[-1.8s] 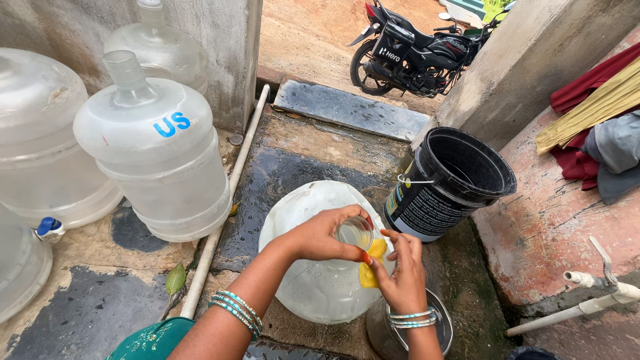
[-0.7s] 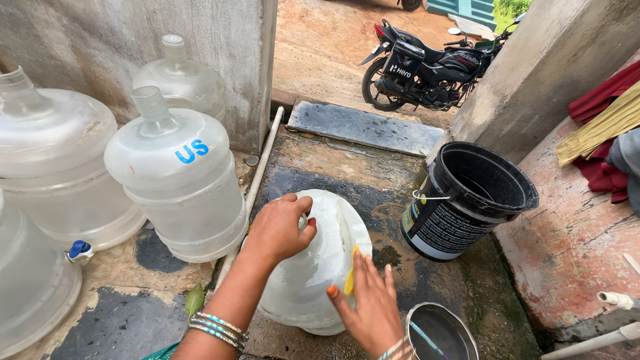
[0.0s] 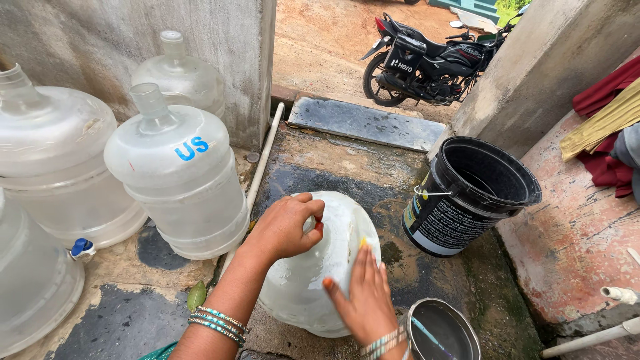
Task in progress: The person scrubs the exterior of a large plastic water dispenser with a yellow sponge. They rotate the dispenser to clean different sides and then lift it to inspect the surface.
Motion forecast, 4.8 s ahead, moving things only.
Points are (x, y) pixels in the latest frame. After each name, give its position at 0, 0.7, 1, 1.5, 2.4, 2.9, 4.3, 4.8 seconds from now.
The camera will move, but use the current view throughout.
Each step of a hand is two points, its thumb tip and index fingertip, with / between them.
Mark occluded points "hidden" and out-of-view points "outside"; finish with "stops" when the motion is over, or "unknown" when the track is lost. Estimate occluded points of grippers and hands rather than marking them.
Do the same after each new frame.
dented translucent plastic water jug: (315, 265) (327, 276) (328, 277) (333, 274) (330, 260) (314, 252) (327, 269) (329, 260)
yellow sponge: (363, 245) (354, 208) (352, 207) (346, 211) (377, 216) (361, 257) (370, 250) (306, 267)
left hand: (320, 228)/(315, 222) (334, 246)/(333, 239) (333, 249)/(330, 241) (339, 251)/(339, 244) (333, 230)/(330, 225) (314, 212)/(307, 209) (351, 210)/(336, 203) (329, 202)/(320, 199)
right hand: (328, 281)/(364, 248) (360, 223)/(358, 205) (362, 220)/(356, 205) (353, 236)/(344, 216) (386, 238)/(378, 214) (351, 298)/(363, 260) (324, 291)/(351, 242) (263, 312)/(273, 273)

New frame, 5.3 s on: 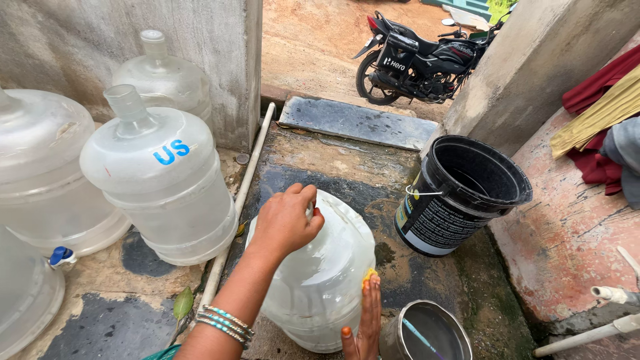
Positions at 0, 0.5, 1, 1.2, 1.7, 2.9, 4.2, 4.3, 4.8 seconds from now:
dented translucent plastic water jug: (312, 270) (320, 273) (315, 274) (312, 268) (311, 266) (294, 277) (288, 281) stops
yellow sponge: (369, 276) (372, 262) (335, 286) (339, 300) (344, 283) (334, 230) (363, 284) (357, 277) (366, 287)
left hand: (316, 211)/(308, 204) (315, 223)/(307, 216) (303, 215)/(294, 209) (300, 210)/(291, 204) (304, 203)/(281, 207) (263, 215)/(252, 213) (256, 221)/(246, 217) (253, 222)/(245, 218) (250, 222)/(248, 211)
right hand: (347, 321)/(368, 279) (381, 297)/(376, 254) (313, 322)/(327, 291) (304, 349)/(336, 302) (323, 343)/(353, 284) (355, 243)/(337, 228) (374, 284)/(365, 270) (368, 284)/(360, 269) (375, 287)/(365, 277)

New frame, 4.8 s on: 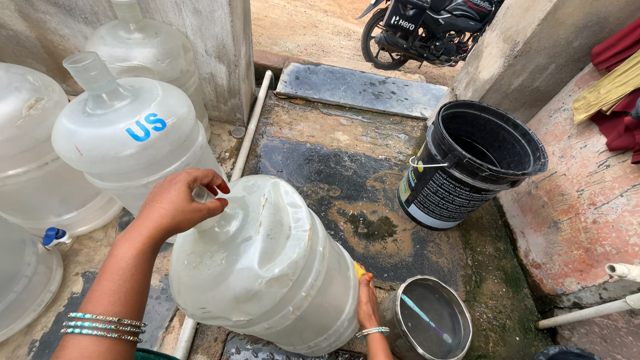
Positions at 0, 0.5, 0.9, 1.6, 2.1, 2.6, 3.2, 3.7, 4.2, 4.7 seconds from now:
dented translucent plastic water jug: (264, 268) (264, 264) (269, 259) (264, 262) (265, 256) (266, 251) (271, 252) (264, 253) (272, 252) (270, 253)
yellow sponge: (360, 270) (327, 256) (370, 276) (360, 271) (367, 275) (346, 260) (321, 262) (350, 272) (371, 278) (362, 305)
left hand: (224, 207)/(223, 194) (222, 207)/(220, 197) (224, 203)/(223, 193) (218, 205)/(217, 197) (212, 202)/(208, 196) (211, 198)/(206, 190) (220, 197)/(211, 188) (210, 191)/(203, 185) (211, 186)/(191, 186) (205, 184)/(186, 183)
right hand: (368, 271)/(359, 259) (337, 290)/(333, 248) (386, 280)/(372, 279) (380, 270)/(360, 268) (381, 271)/(370, 273) (338, 278)/(350, 255) (316, 306)/(326, 265) (384, 300)/(346, 295) (374, 285)/(376, 275) (369, 312)/(364, 301)

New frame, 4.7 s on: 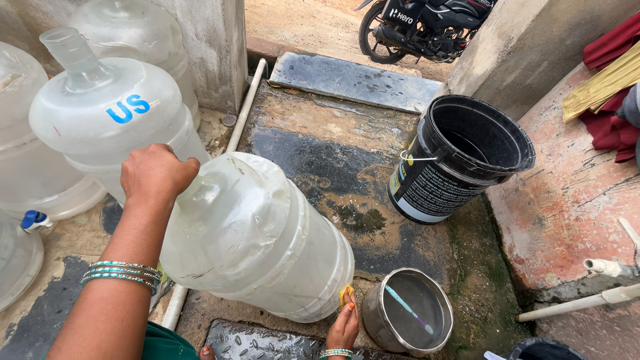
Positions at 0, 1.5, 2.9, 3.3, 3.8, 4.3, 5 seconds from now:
yellow sponge: (346, 295) (339, 255) (335, 248) (306, 223) (294, 205) (292, 230) (286, 226)
left hand: (191, 166)/(172, 163) (200, 174)/(194, 171) (211, 183)/(200, 172) (213, 177)/(199, 169) (225, 176)/(211, 168) (216, 173)/(209, 168) (235, 169)/(222, 160)
right hand: (352, 302)/(348, 291) (332, 276)/(344, 253) (319, 274)/(340, 244) (292, 270)/(311, 224) (274, 254)/(305, 205) (259, 281)/(301, 234) (247, 272)/(291, 221)

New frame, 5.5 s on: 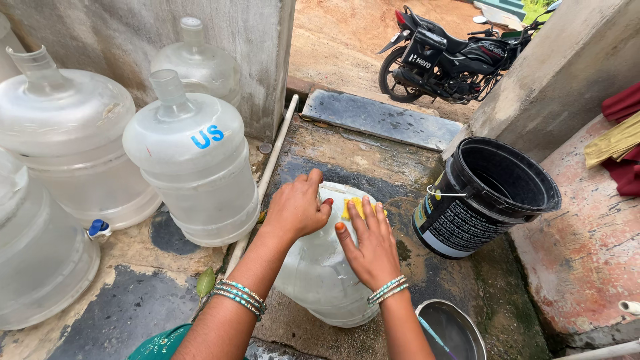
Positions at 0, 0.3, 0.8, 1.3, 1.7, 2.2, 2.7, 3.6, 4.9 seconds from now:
yellow sponge: (360, 209) (305, 263) (340, 261) (359, 193) (348, 269) (342, 267) (372, 270) (362, 260) (375, 260)
left hand: (327, 201)/(313, 185) (327, 198)/(314, 182) (343, 205)/(329, 192) (348, 202)/(333, 190) (344, 200)/(333, 194) (312, 193)/(300, 191) (288, 193)/(283, 190) (288, 204)/(274, 192) (290, 200)/(277, 196)
right hand: (336, 229)/(352, 202) (260, 312)/(286, 257) (289, 310)/(332, 252) (321, 245)/(346, 192) (291, 317)/(338, 263) (302, 316)/(335, 263) (350, 310)/(371, 268) (349, 303)/(361, 259) (372, 296)/(374, 265)

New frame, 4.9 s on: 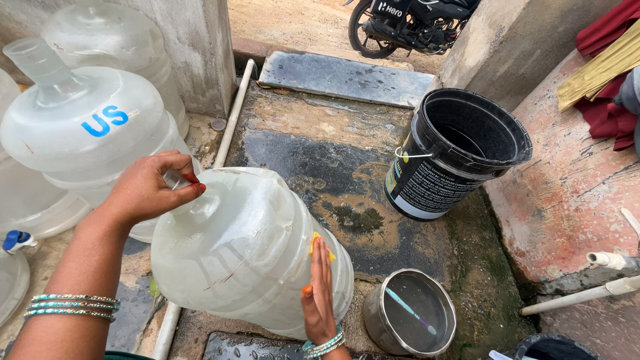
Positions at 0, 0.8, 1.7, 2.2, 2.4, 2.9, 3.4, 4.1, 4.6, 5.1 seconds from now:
dented translucent plastic water jug: (252, 252) (248, 253) (245, 254) (236, 258) (234, 260) (227, 263) (236, 256) (240, 247) (243, 245) (247, 250)
yellow sponge: (320, 247) (357, 283) (354, 278) (353, 276) (354, 282) (332, 255) (349, 280) (349, 280) (297, 267) (298, 262)
left hand: (201, 192)/(186, 189) (198, 191)/(187, 187) (196, 191)/(189, 184) (171, 186)/(163, 181) (171, 190)/(164, 183) (168, 192)/(161, 187) (171, 189)/(163, 186) (181, 184)/(170, 181) (180, 180)/(171, 178) (204, 185)/(181, 172)
right hand: (313, 290)/(322, 250) (370, 283)/(355, 278) (375, 305)/(340, 296) (377, 287)/(353, 280) (382, 282)/(345, 280) (339, 261)/(336, 247) (346, 281)/(353, 273) (349, 286)/(357, 274) (279, 314)/(305, 265) (278, 327)/(303, 267)

